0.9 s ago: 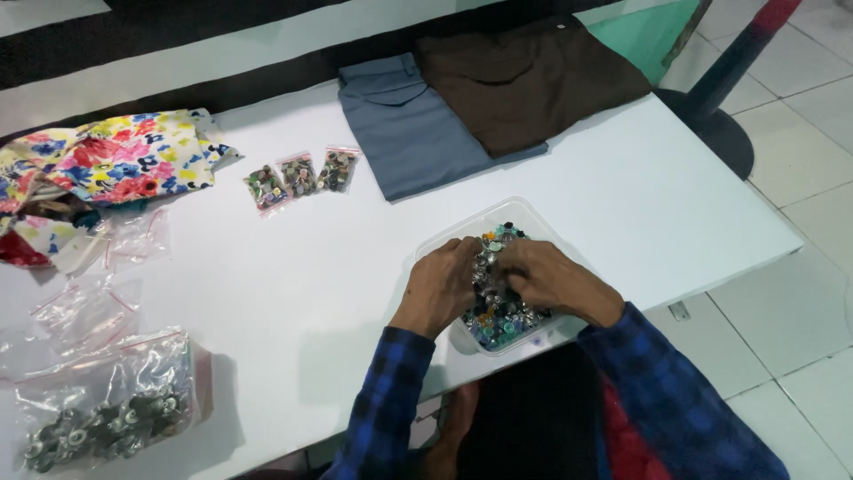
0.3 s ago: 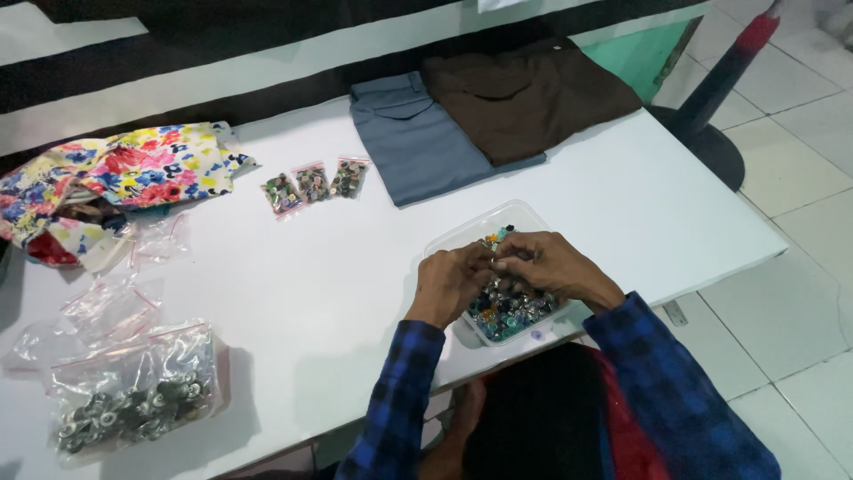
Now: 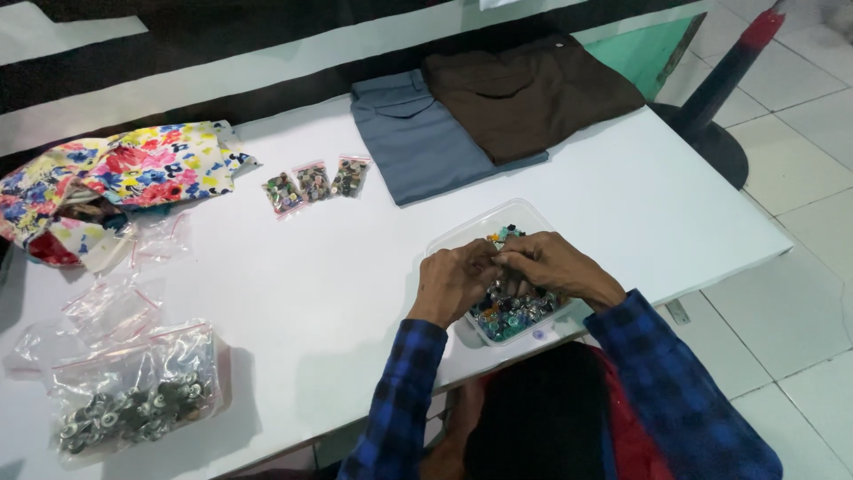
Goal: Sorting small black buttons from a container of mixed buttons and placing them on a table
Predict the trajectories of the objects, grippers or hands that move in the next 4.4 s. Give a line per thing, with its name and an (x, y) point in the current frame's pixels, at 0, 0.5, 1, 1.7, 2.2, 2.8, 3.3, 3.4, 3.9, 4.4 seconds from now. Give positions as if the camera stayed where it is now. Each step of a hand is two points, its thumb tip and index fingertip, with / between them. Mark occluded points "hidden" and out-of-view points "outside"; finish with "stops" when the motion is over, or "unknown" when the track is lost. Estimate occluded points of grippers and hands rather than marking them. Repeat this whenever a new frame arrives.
left hand: (496, 273)/(496, 254) (489, 266)/(491, 258) (475, 255)/(485, 244) (482, 260)/(483, 240) (474, 244)/(479, 229) (345, 339)/(340, 326) (342, 341)/(340, 331) (341, 341)/(334, 329) (341, 336)/(336, 319) (330, 335)/(337, 327)
right hand: (501, 256)/(490, 267) (505, 248)/(496, 241) (506, 250)/(497, 242) (500, 252)/(483, 249) (486, 238)/(468, 233) (348, 331)/(341, 323) (341, 335)/(340, 330) (349, 335)/(338, 330) (352, 335)/(340, 319) (343, 337)/(342, 317)

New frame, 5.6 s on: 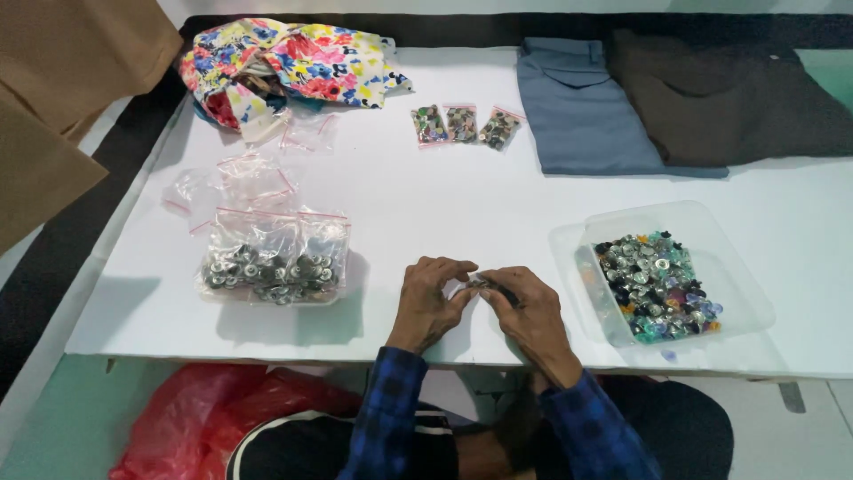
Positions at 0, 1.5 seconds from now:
left hand: (473, 293)/(477, 270) (600, 267)/(606, 265)
right hand: (483, 290)/(481, 273) (646, 260)/(638, 254)

